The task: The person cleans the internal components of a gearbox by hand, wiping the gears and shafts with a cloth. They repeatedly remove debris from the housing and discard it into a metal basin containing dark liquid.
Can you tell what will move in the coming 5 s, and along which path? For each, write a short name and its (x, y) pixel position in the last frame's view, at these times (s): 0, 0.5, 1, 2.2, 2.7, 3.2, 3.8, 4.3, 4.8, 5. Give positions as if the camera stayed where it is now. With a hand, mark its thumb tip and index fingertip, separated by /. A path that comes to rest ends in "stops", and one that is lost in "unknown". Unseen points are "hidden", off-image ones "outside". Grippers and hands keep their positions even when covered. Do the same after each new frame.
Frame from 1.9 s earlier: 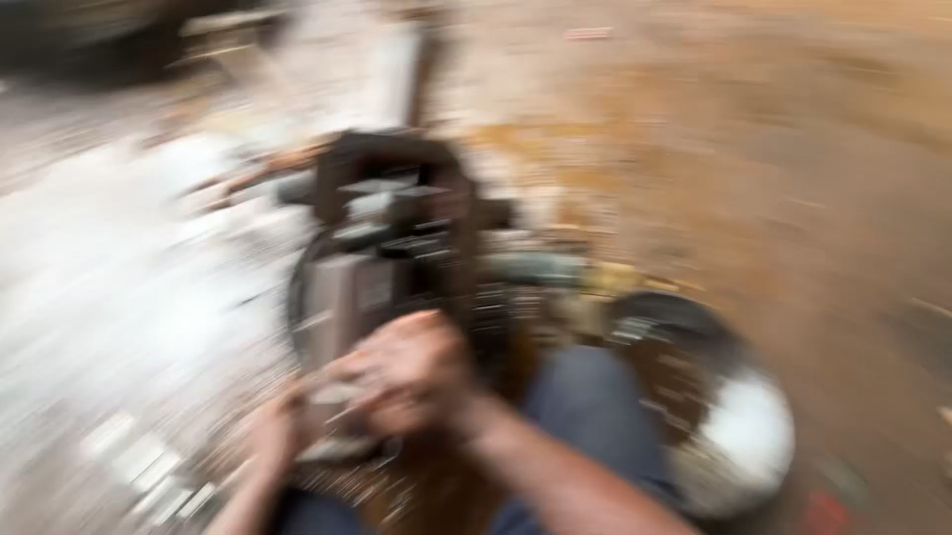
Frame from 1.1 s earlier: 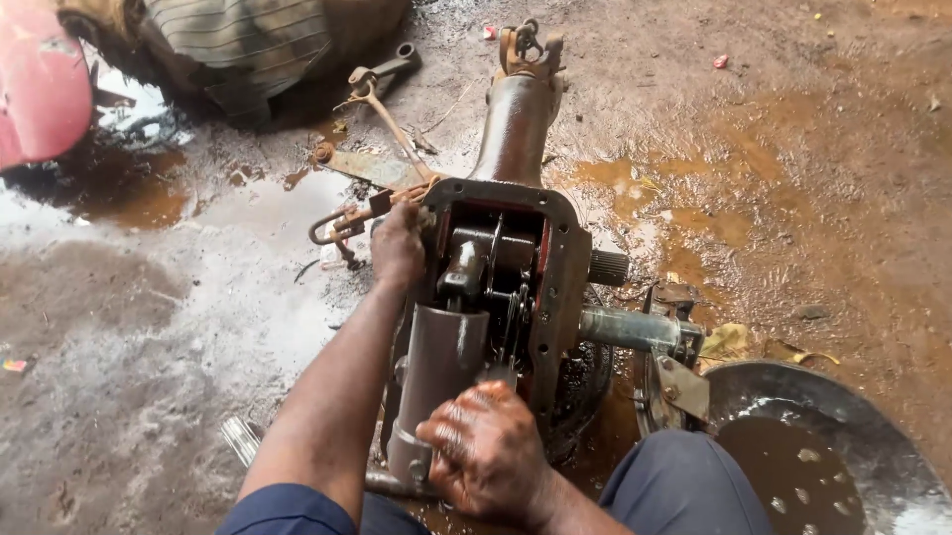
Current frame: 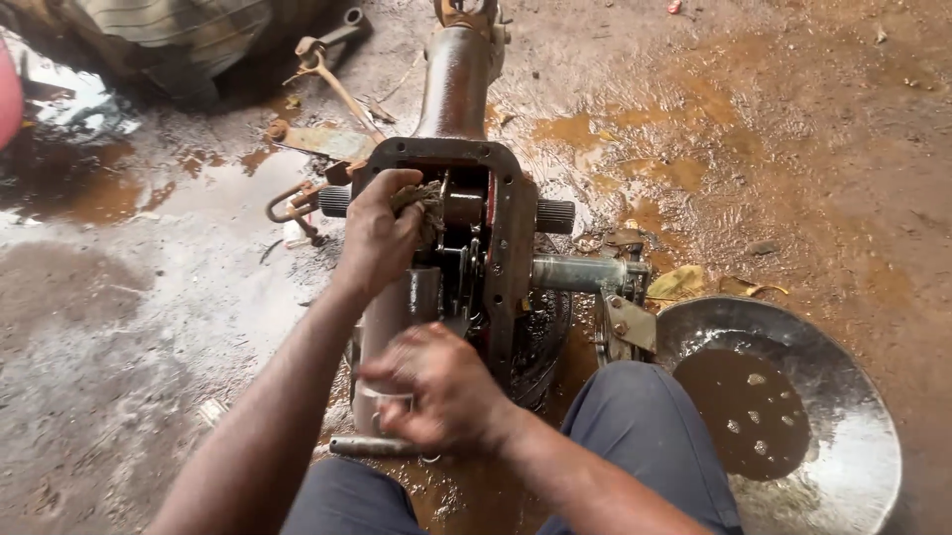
dirty brown cleaning rag: (421, 208) (555, 275) (535, 296) (518, 315) (512, 324) (514, 315) (485, 263) (464, 283) hidden hidden
left hand: (419, 201)/(423, 175) (537, 304)/(548, 241) (455, 346)/(446, 314) (448, 411)/(434, 390) (440, 404)/(432, 393) (415, 409)/(398, 375) (401, 325)/(362, 308) stops
right hand: (388, 396)/(370, 373) (549, 274)/(540, 268) (531, 311)/(548, 280) (520, 325)/(532, 302) (511, 331)/(529, 307) (522, 319)/(530, 295) (488, 263)/(504, 243) (471, 289)/(474, 283) (488, 301)/(462, 286) (491, 299)/(484, 294)

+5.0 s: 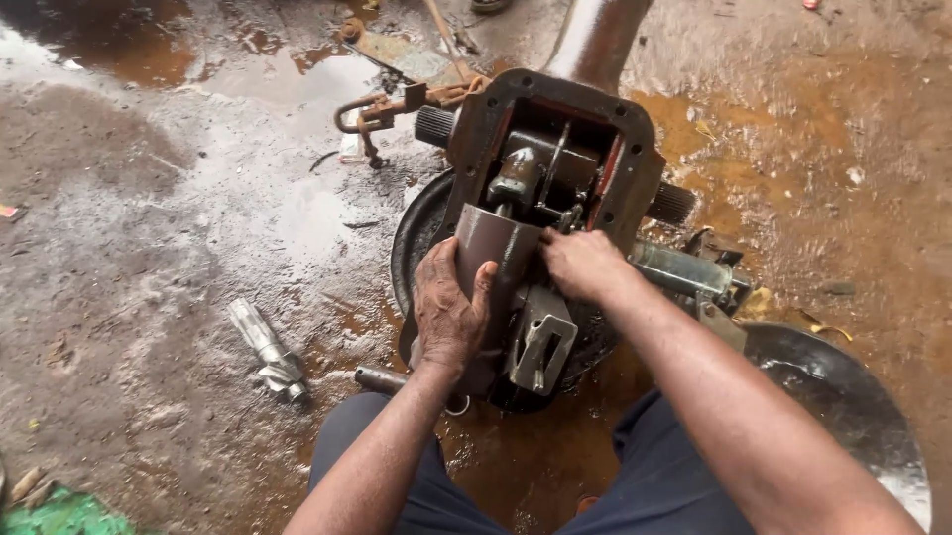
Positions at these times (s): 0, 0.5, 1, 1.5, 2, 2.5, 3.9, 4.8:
right hand: (571, 265)/(559, 258) (576, 265)/(556, 261) (539, 268)/(543, 255) (573, 239)/(551, 238) (571, 280)/(563, 282) (598, 223)/(548, 197) (566, 265)/(563, 268) (567, 294)/(564, 277)

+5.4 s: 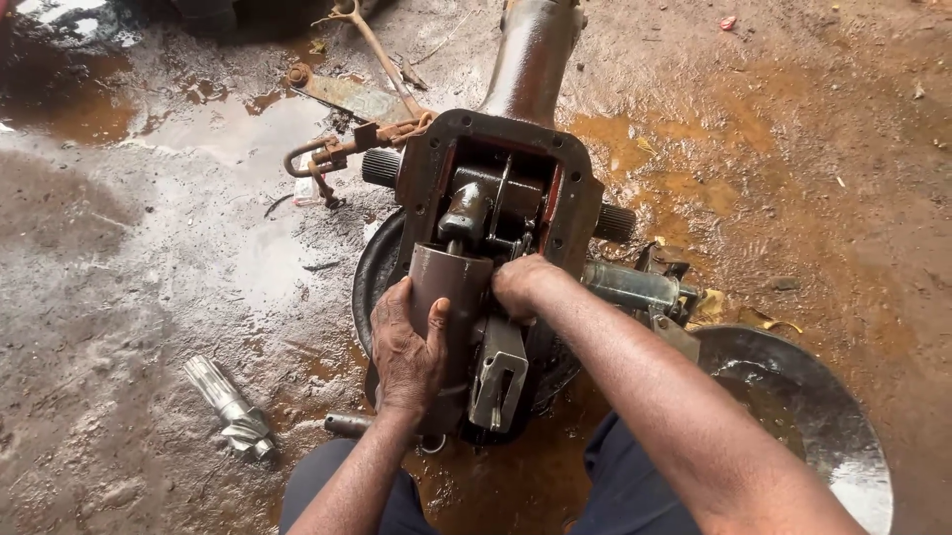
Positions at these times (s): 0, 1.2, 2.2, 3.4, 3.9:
dirty brown cleaning rag: hidden (520, 229) (890, 367) hidden (882, 506)
left hand: (445, 304)/(407, 280) (443, 301)/(409, 280) (426, 293)/(388, 285) (403, 291)/(387, 274) (416, 296)/(397, 278)
right hand: (533, 312)/(526, 305) (562, 237)/(527, 199) outside (724, 514)/(721, 499) outside/(896, 480)

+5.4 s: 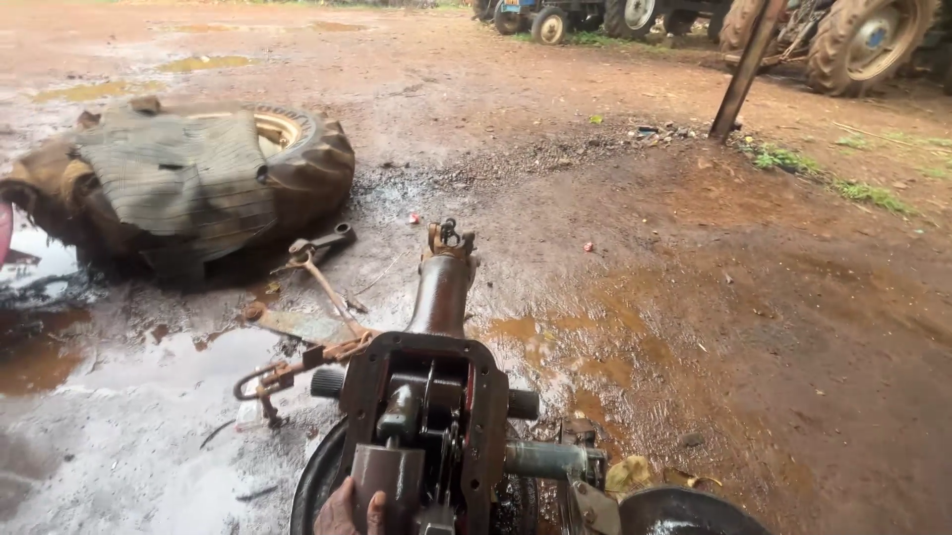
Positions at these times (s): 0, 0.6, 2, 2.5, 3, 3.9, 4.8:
dirty brown cleaning rag: hidden hidden outside outside outside (490, 422) (449, 424)
left hand: (381, 488)/(348, 470) (391, 453)/(358, 436) (391, 451)/(356, 438) (391, 453)/(356, 436) stops

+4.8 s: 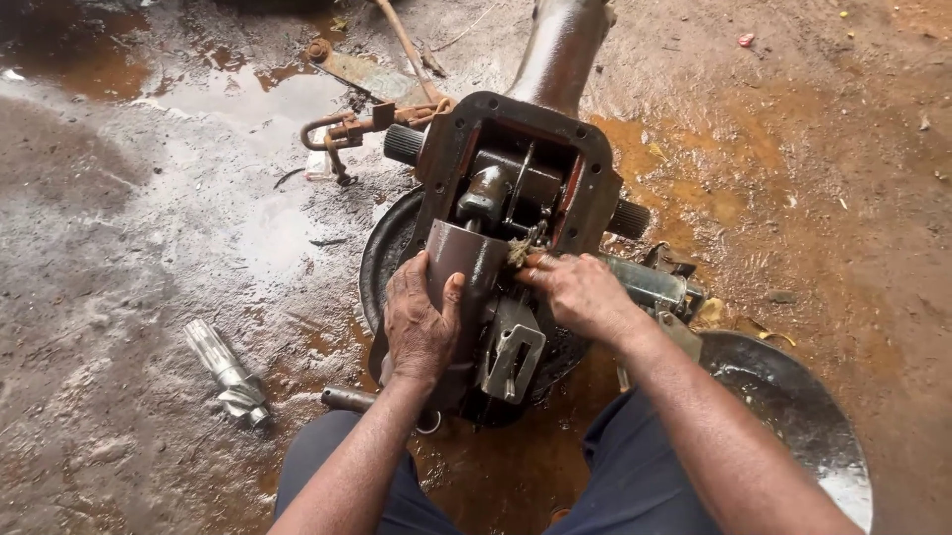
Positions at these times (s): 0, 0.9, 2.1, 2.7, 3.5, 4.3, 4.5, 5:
right hand: (551, 278)/(520, 276) (544, 266)/(510, 264) (537, 270)/(540, 281) (543, 272)/(547, 283) (544, 318)/(524, 297) (530, 336)/(533, 331) (532, 337)/(534, 345) (531, 337)/(527, 327)

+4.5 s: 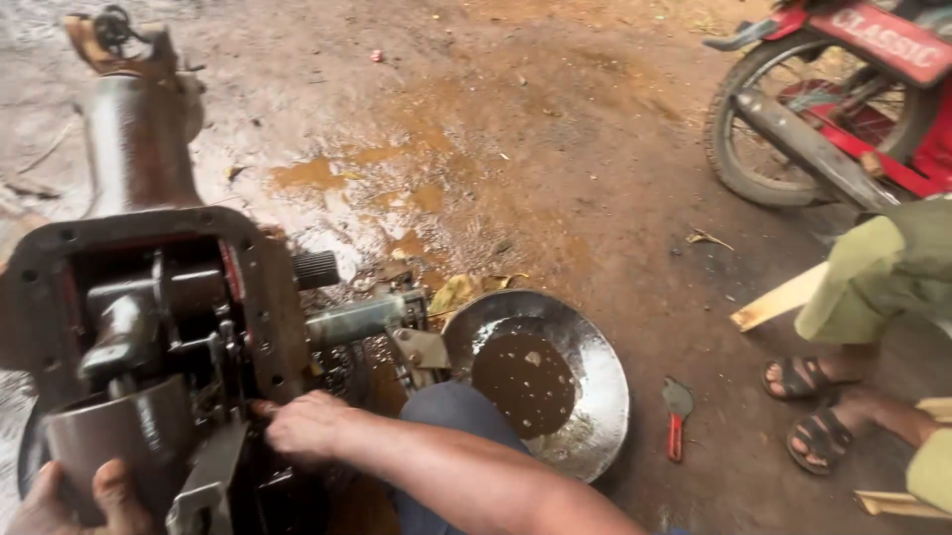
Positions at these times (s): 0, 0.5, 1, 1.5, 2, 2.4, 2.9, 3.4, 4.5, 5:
left hand: (116, 448)/(79, 445) (92, 481)/(33, 482) (100, 486)/(30, 489) (98, 493)/(23, 497) (95, 495)/(21, 497) (96, 498)/(21, 499) (100, 492)/(25, 494) (100, 489)/(29, 491) (112, 486)/(45, 487) (115, 486)/(52, 481)
right hand: (286, 441)/(296, 445) (295, 434)/(287, 426) (243, 387)/(206, 391) (229, 403)/(262, 400) (278, 401)/(270, 398) (284, 399)/(277, 396) (277, 413)/(257, 399) (273, 397)/(248, 393) (292, 408)/(262, 396) (294, 417)/(262, 401)

